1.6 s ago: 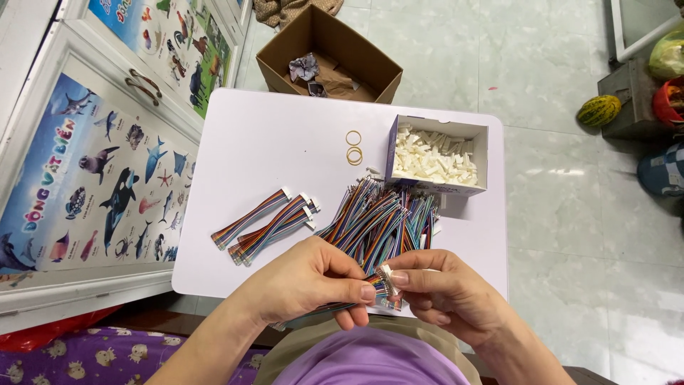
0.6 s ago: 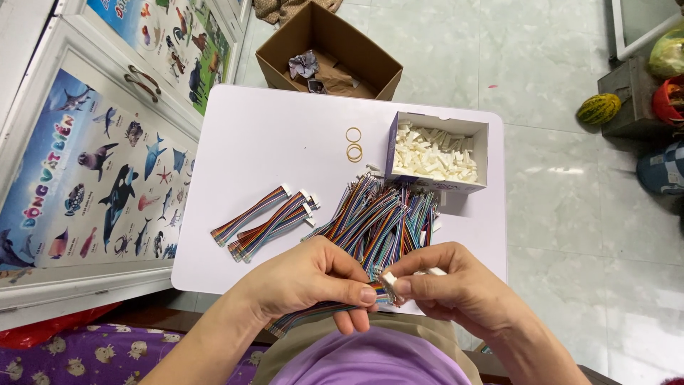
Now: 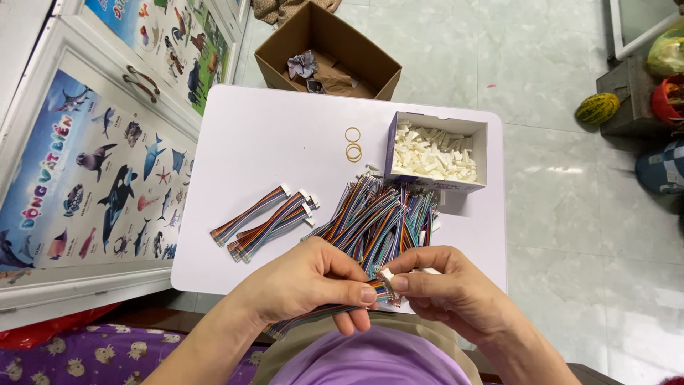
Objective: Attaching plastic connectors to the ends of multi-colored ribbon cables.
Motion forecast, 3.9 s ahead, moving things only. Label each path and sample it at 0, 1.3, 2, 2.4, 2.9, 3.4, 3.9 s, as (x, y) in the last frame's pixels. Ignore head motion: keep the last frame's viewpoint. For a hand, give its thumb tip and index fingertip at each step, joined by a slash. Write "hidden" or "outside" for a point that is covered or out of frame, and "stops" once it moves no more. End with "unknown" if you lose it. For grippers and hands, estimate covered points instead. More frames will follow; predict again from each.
multi-colored ribbon cable: (326, 310) (318, 310) (320, 307) (340, 304) (340, 310) (347, 298) (328, 311)
handful of white plastic connectors: (431, 273) (429, 269) (429, 272) hidden hidden hidden (440, 303)
left hand: (371, 290)/(368, 305) (374, 290)/(370, 302) (370, 291)/(370, 304) (376, 271)/(385, 280) (371, 275)/(381, 286) (371, 270)/(381, 280) (374, 289)/(372, 309)
right hand: (401, 279)/(392, 275) (395, 278)/(387, 272) (397, 282)/(384, 273) (392, 257)/(375, 267) (384, 259)/(375, 268) (396, 261)/(378, 264) (408, 283)/(389, 274)

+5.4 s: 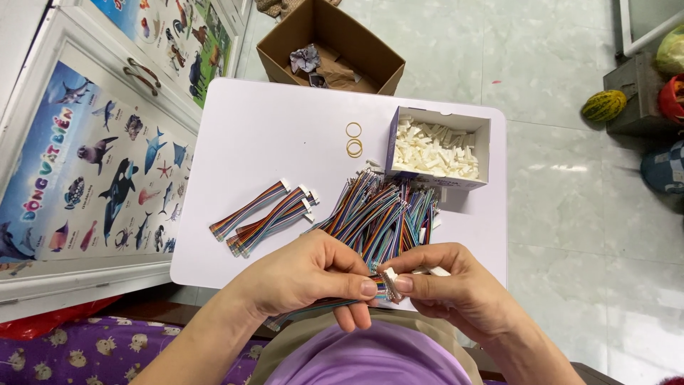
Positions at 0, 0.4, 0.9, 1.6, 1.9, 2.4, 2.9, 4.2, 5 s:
multi-colored ribbon cable: (326, 305) (328, 301) (330, 303) (329, 304) (333, 303) (335, 308) (336, 304) (272, 214) (277, 215)
white plastic connector: (390, 276) (388, 270) (385, 268) (382, 270) (382, 267) (384, 274) (382, 268) (300, 183) (298, 174)
left hand: (372, 286)/(368, 302) (375, 281)/(371, 295) (378, 289)/(376, 300) (376, 284)/(374, 298) (379, 281)/(381, 293) (373, 283)/(370, 305) (373, 281)/(368, 301) (300, 200)/(294, 193) (347, 249)/(348, 252)
right hand: (402, 281)/(388, 273) (398, 275)/(387, 268) (397, 272)/(388, 268) (390, 279)/(385, 274) (391, 276)/(388, 273) (394, 278)/(388, 275) (387, 276)/(384, 274) (429, 222)/(410, 235) (371, 257)/(362, 272)

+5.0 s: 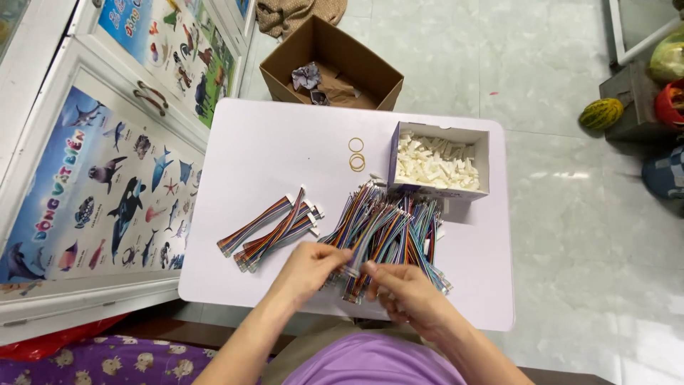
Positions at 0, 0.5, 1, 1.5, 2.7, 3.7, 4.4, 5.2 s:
multi-colored ribbon cable: (369, 237) (367, 227) (347, 271) (356, 317) (337, 328) (321, 322) (322, 324) (331, 320)
white plastic connector: hidden hidden hidden hidden (404, 270) (387, 290) (383, 285) (377, 282)
handful of white plastic connectors: hidden hidden (416, 318) hidden (415, 305) (425, 312) (425, 284) (415, 287)
left hand: (349, 261)/(350, 264) (376, 277)/(387, 277) (345, 228)/(361, 230) (381, 278)/(391, 284) (372, 303)/(381, 313) (369, 300)/(369, 321) (376, 304)/(375, 312) (380, 297)/(377, 312)
right hand: (373, 268)/(364, 284) (379, 288)/(379, 304) (386, 319)/(377, 326) (397, 248)/(380, 262) (390, 267)/(384, 278) (401, 294)/(387, 287) (393, 290)/(384, 287) (381, 290)/(379, 287)

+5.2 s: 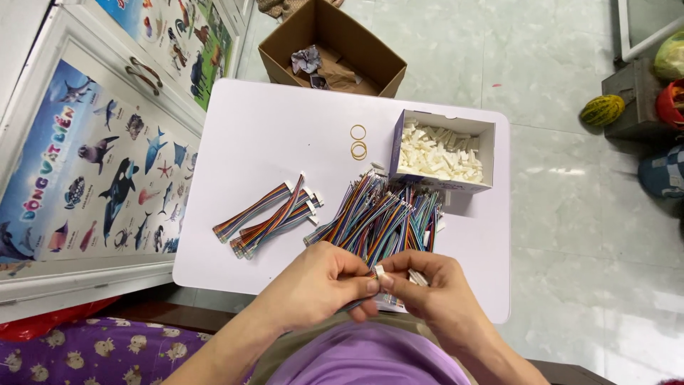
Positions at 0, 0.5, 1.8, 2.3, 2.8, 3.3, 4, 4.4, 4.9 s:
multi-colored ribbon cable: (333, 309) (336, 305) (323, 294) (294, 252) (265, 215) stops
white plastic connector: (379, 272) (381, 271) (378, 267) (342, 227) (308, 199) stops
multi-colored ribbon cable: hidden hidden hidden hidden hidden (358, 217) (356, 291) (362, 307) (353, 294)
left hand: (382, 287)/(379, 302) (379, 284)/(374, 303) (368, 276)/(357, 285) (332, 239)/(329, 238) (340, 264)/(327, 256) (368, 274)/(380, 267) (378, 241)/(389, 245) (389, 266)/(399, 277) (383, 258)/(393, 267)
right hand: (383, 280)/(380, 277) (383, 281)/(382, 279) (382, 271)/(380, 268) (389, 251)/(384, 251) (396, 249)/(380, 251) (373, 274)/(369, 291) (398, 257)/(378, 269) (401, 237)/(384, 255) (400, 231)/(385, 247)

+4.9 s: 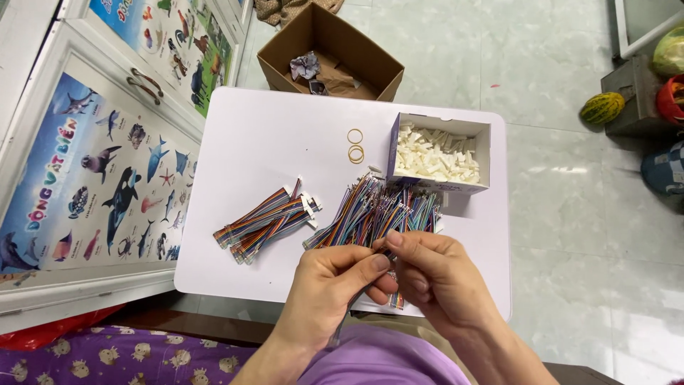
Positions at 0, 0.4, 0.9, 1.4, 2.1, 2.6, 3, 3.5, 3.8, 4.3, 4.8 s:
multi-colored ribbon cable: (353, 299) (354, 304) (340, 307) (340, 320) (327, 323) (328, 322) (328, 319) (327, 322) (326, 322) (321, 321) (321, 319)
white plastic connector: hidden hidden (393, 264) (392, 284) (389, 287) (389, 287) (392, 289) (390, 287) stops
handful of white plastic connectors: hidden hidden (422, 289) (427, 298) (436, 310) stops
left hand: (381, 263)/(392, 272) (378, 268)/(390, 279) (364, 276)/(375, 286) (375, 293)/(384, 302) (374, 300)/(377, 316) (378, 303)/(379, 318) (379, 302)/(377, 318) (378, 301)/(378, 318) (378, 303)/(376, 320) (370, 300)/(373, 316) (371, 296)/(374, 310)
right hand: (399, 236)/(383, 252) (394, 241)/(381, 255) (406, 262)/(393, 252) (396, 284)/(385, 280) (403, 292)/(389, 283) (403, 292)/(388, 282) (406, 294)/(390, 286) (405, 292)/(392, 283) (403, 293)/(390, 284) (402, 291)/(388, 283) (397, 290)/(382, 283)

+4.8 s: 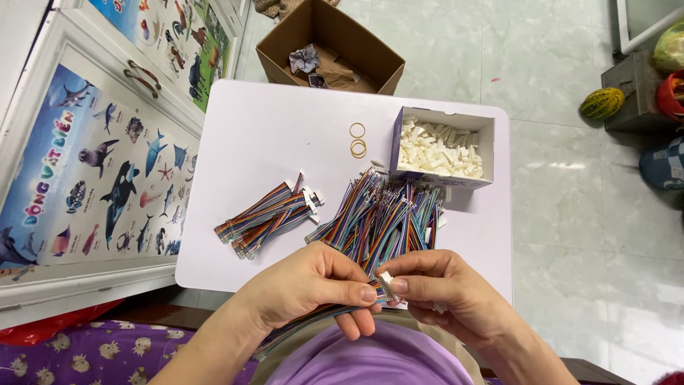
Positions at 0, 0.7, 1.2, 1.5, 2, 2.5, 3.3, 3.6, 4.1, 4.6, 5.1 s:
multi-colored ribbon cable: (321, 313) (318, 311) (324, 309) (320, 293) (316, 288) (313, 289) (262, 214) stops
white plastic connector: (386, 279) (374, 266) (372, 278) (372, 263) (376, 264) (371, 261) (305, 200) stops
multi-colored ribbon cable: hidden hidden hidden hidden hidden hidden hidden hidden (394, 247) (391, 242) (422, 298)
handful of white plastic connectors: (438, 307) (414, 274) (411, 278) (408, 266) (411, 267) (408, 271) (479, 282) hidden hidden hidden (484, 274)
left hand: (371, 290)/(374, 304) (365, 285)/(364, 296) (358, 284)/(358, 302) (365, 275)/(357, 296) (355, 277)/(341, 293) (357, 282)/(346, 293) (343, 260)/(337, 227) (362, 283)/(368, 265) (384, 292)/(387, 266) (406, 266)/(412, 274) (441, 267)/(445, 275)
right hand: (397, 283)/(382, 277) (375, 275)/(372, 269) (376, 280)/(371, 275) (374, 270)/(372, 268) (379, 269)/(372, 264) (373, 269)/(368, 261) (477, 236)/(458, 246) (432, 272)/(416, 282) (389, 289)/(382, 301) (403, 295)/(409, 306) (462, 241)/(434, 252)

